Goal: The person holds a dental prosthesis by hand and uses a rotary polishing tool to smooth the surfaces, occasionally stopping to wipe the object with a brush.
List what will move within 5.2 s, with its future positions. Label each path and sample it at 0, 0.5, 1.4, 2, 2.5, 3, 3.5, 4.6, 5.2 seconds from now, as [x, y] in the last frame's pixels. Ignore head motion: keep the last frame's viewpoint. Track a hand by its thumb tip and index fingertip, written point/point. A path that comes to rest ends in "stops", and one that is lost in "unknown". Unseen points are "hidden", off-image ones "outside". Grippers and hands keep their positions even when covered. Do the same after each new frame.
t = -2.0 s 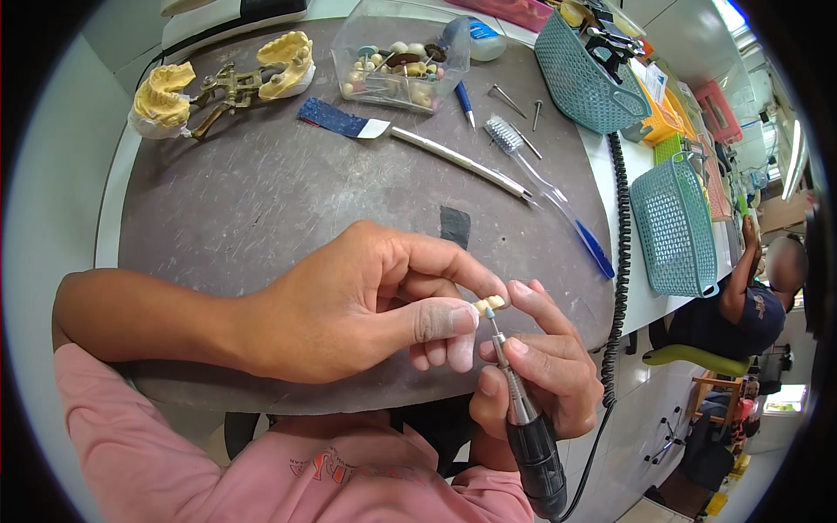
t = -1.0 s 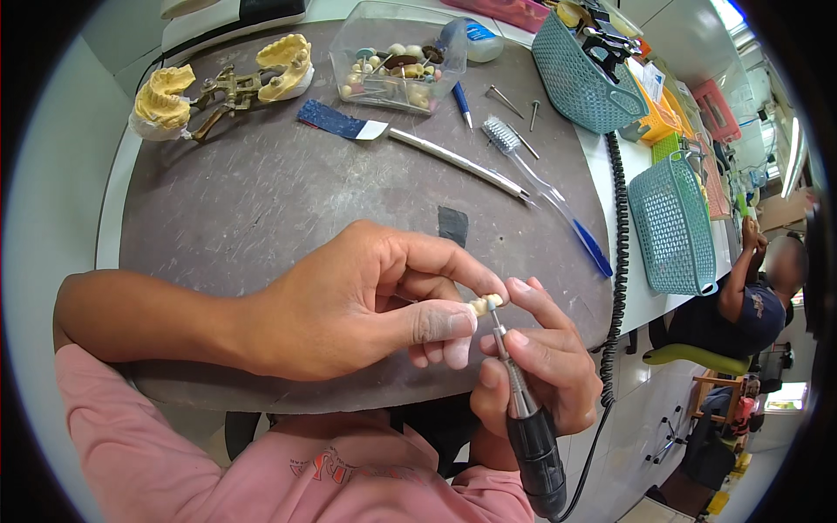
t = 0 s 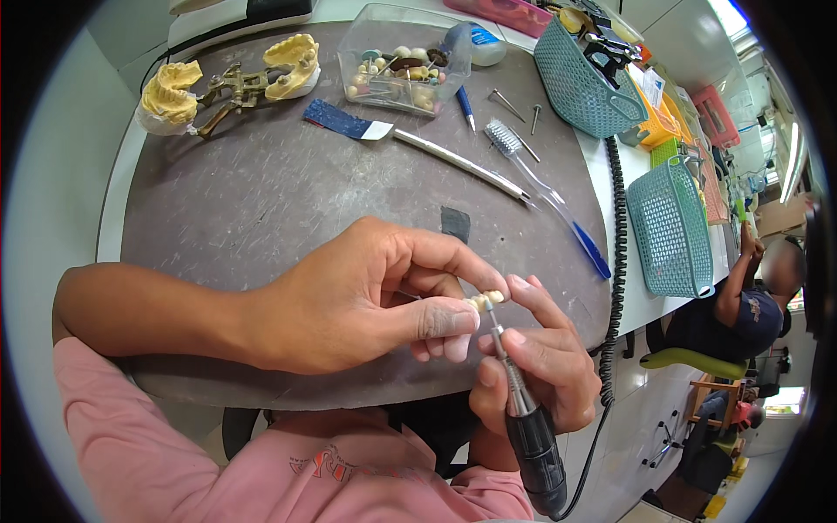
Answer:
right hand: [472, 344]/[512, 334] [475, 344]/[512, 337] [466, 350]/[502, 341] [469, 347]/[505, 336] [471, 341]/[510, 334] [468, 360]/[504, 337] [480, 358]/[516, 343] [473, 352]/[505, 343] [461, 347]/[493, 338]

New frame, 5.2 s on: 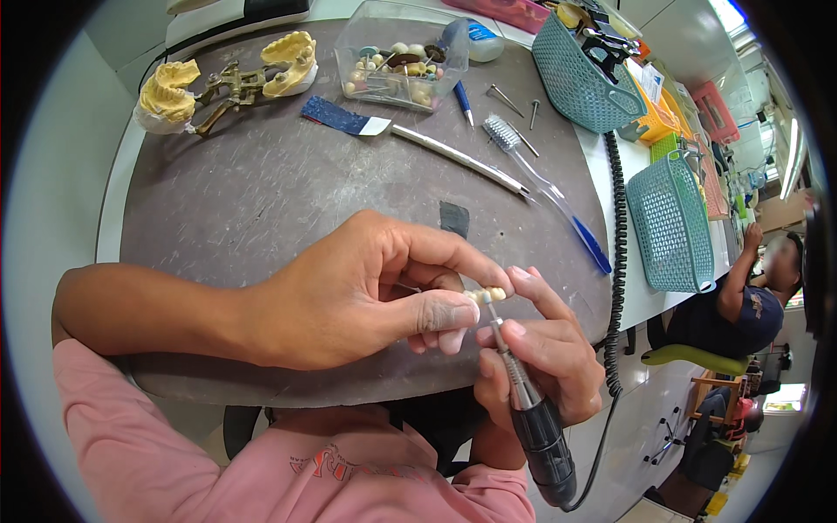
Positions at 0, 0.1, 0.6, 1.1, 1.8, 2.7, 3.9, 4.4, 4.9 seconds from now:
left hand: [475, 313]/[502, 293] [477, 314]/[500, 290] [477, 314]/[500, 290] [475, 313]/[501, 290] [480, 320]/[504, 288] [477, 331]/[502, 288] [479, 321]/[506, 286] stops
right hand: [459, 342]/[492, 332] [470, 340]/[506, 333] [471, 341]/[506, 331] [472, 337]/[510, 325] [466, 344]/[503, 333] [469, 347]/[502, 332] [474, 341]/[511, 325] [487, 340]/[524, 327] [485, 333]/[520, 322]

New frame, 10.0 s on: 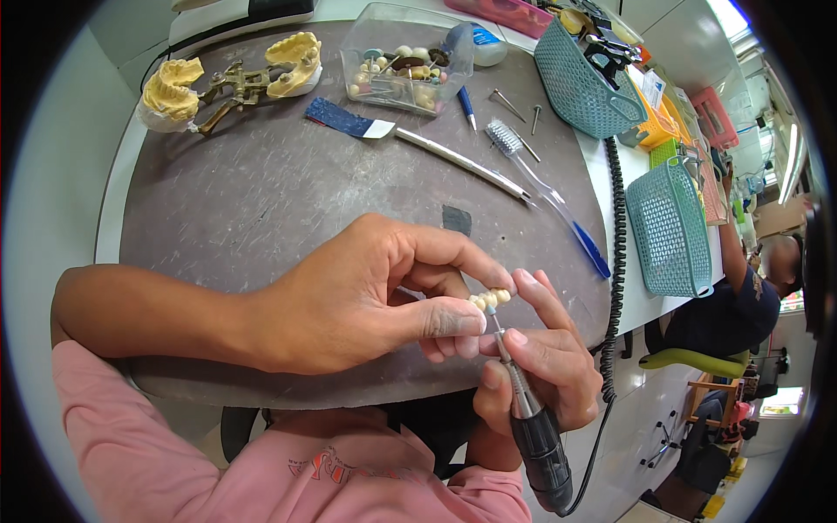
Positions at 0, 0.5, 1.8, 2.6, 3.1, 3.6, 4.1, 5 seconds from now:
black rotary polishing handpiece: [534, 429] [534, 426] [532, 428] [534, 427] [532, 428] [536, 424] [559, 402] [511, 415]
right hand: [474, 349]/[508, 335] [473, 345]/[508, 333] [470, 342]/[507, 332] [475, 343]/[511, 332] [473, 345]/[507, 333] [474, 345]/[507, 333] [508, 314]/[547, 304] [458, 321]/[502, 323]

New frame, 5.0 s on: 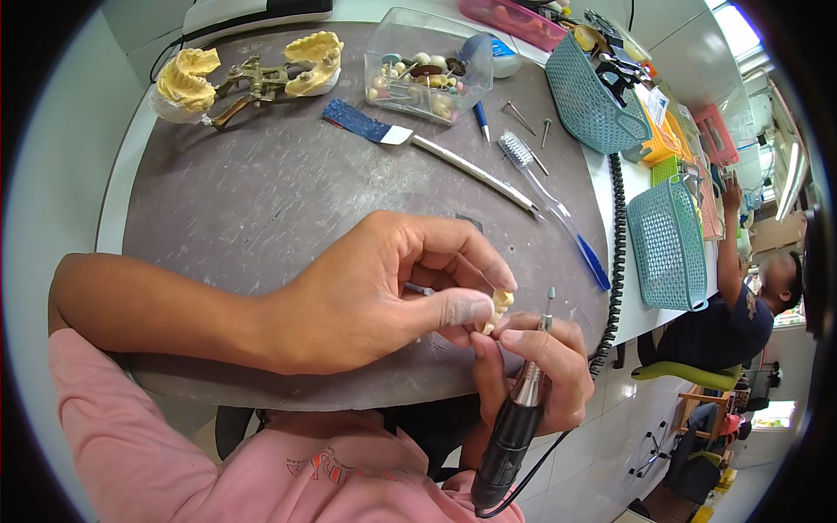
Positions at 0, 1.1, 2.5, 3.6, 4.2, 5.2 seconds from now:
ivory dental bridge: [498, 309] [495, 328] [474, 313] stops
black rotary polishing handpiece: [517, 418] [546, 408] [497, 427] [497, 424] [510, 428] [509, 427]
left hand: [481, 319]/[504, 291] [465, 355]/[509, 304] [446, 322]/[495, 298] [447, 320]/[493, 296] [444, 318]/[490, 299] [442, 317]/[486, 300]
right hand: [467, 327]/[511, 330] [499, 321]/[541, 317] [455, 350]/[484, 349] [454, 347]/[486, 345] [470, 358]/[499, 352] [465, 362]/[492, 352]

